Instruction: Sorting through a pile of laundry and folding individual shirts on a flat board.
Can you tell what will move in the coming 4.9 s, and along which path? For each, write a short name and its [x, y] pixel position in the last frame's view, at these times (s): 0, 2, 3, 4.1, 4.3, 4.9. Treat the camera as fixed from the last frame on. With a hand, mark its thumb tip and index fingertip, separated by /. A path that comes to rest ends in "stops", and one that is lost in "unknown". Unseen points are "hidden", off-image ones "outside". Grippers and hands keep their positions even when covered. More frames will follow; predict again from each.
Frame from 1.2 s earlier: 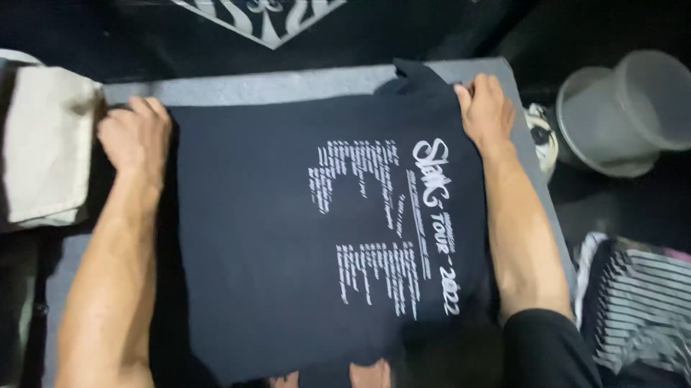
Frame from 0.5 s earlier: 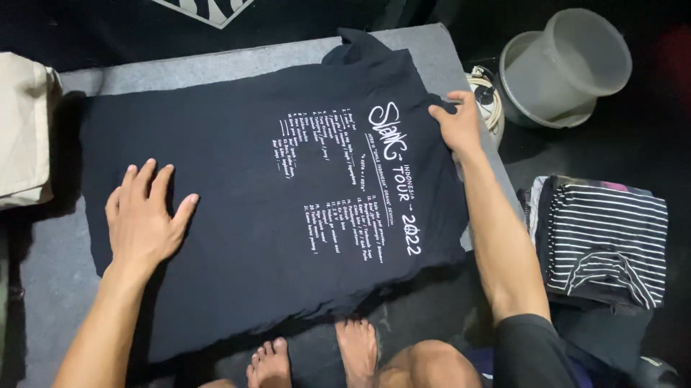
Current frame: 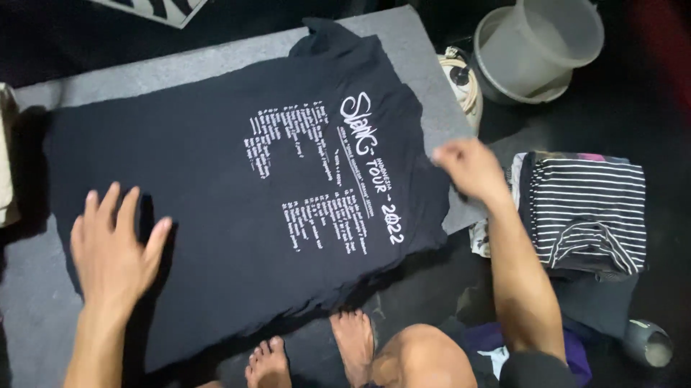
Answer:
black printed T-shirt: [250, 196] [251, 201] [271, 214] [234, 182] [242, 177] [249, 183]
left hand: [168, 225]/[134, 194] [148, 384]/[136, 371] outside/[75, 387] [67, 274]/[31, 269] [85, 269]/[36, 259] [190, 229]/[178, 211]
right hand: [438, 151]/[443, 149] [432, 256]/[430, 251] [543, 252]/[536, 239] [429, 197]/[437, 192] [431, 184]/[445, 189] [419, 187]/[429, 183]

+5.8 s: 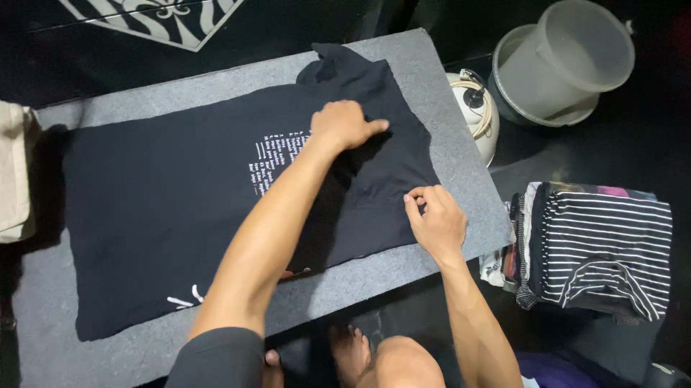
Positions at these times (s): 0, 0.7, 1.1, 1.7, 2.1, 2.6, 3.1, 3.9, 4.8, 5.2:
black printed T-shirt: [248, 194] [253, 192] [252, 190] [250, 198] [256, 198] [262, 196] [250, 193] [256, 196] [257, 187] [227, 193]
left hand: [381, 118]/[356, 116] [328, 153]/[322, 140] [314, 137]/[310, 117] [385, 99]/[372, 95] [324, 203]/[320, 182] [319, 150]/[304, 153] [313, 258]/[313, 241] [353, 222]/[360, 196] [136, 301]/[109, 255] [210, 286]/[193, 240]
right hand: [407, 197]/[412, 199] [407, 199]/[412, 199] [409, 200]/[414, 200] [441, 239]/[447, 226] [430, 243]/[432, 235] [433, 240]/[438, 235] [445, 236]/[453, 229] [404, 226]/[401, 202] [308, 228]/[312, 186] [261, 208]/[262, 204]

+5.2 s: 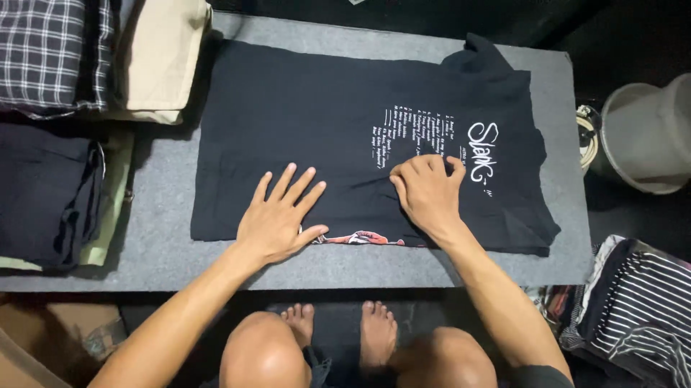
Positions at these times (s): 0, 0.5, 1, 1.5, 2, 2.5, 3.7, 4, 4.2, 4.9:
black printed T-shirt: [373, 151] [387, 150] [387, 150] [377, 156] [383, 176] [383, 196] [368, 187] [371, 184] [373, 193] [385, 199]
left hand: [325, 230]/[321, 183] [297, 185]/[287, 144] [255, 228]/[256, 172] [265, 60]/[271, 50] [219, 139]/[222, 136] [208, 179]/[212, 166] [294, 156]/[284, 123] [304, 154]/[296, 124] [396, 166]/[402, 149] [469, 208]/[476, 201]
right hand: [392, 176]/[395, 172] [357, 218]/[358, 183] [411, 190]/[409, 160] [495, 63]/[491, 36] [554, 189]/[553, 164] [568, 221]/[564, 196] [550, 134]/[551, 131] [555, 142]/[568, 131] [551, 179]/[562, 175] [564, 286]/[562, 275]

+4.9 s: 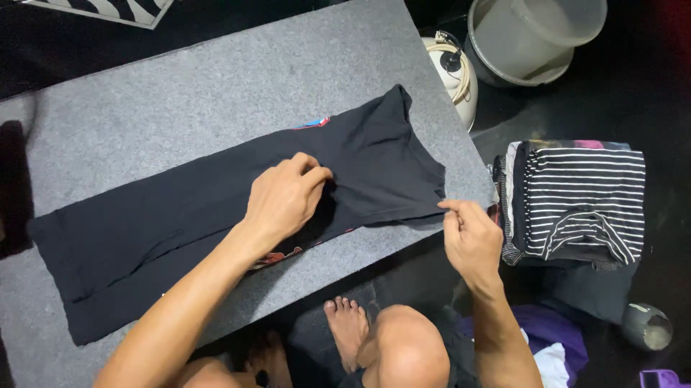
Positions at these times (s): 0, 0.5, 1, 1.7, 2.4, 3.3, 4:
black printed T-shirt: [243, 210] [247, 207] [246, 206] [236, 206] [232, 206] [261, 199] [255, 196]
left hand: [325, 183]/[329, 174] [386, 198]/[384, 192] [336, 210]/[341, 202] [291, 185]/[273, 140] [293, 198]/[272, 147] [83, 187]/[64, 187] [122, 230]/[78, 193]
right hand: [443, 212]/[439, 203] [432, 214]/[442, 211] [430, 224]/[431, 218] [392, 78]/[396, 75] [362, 123]/[384, 85] [202, 231]/[187, 185] [292, 154]/[295, 113]

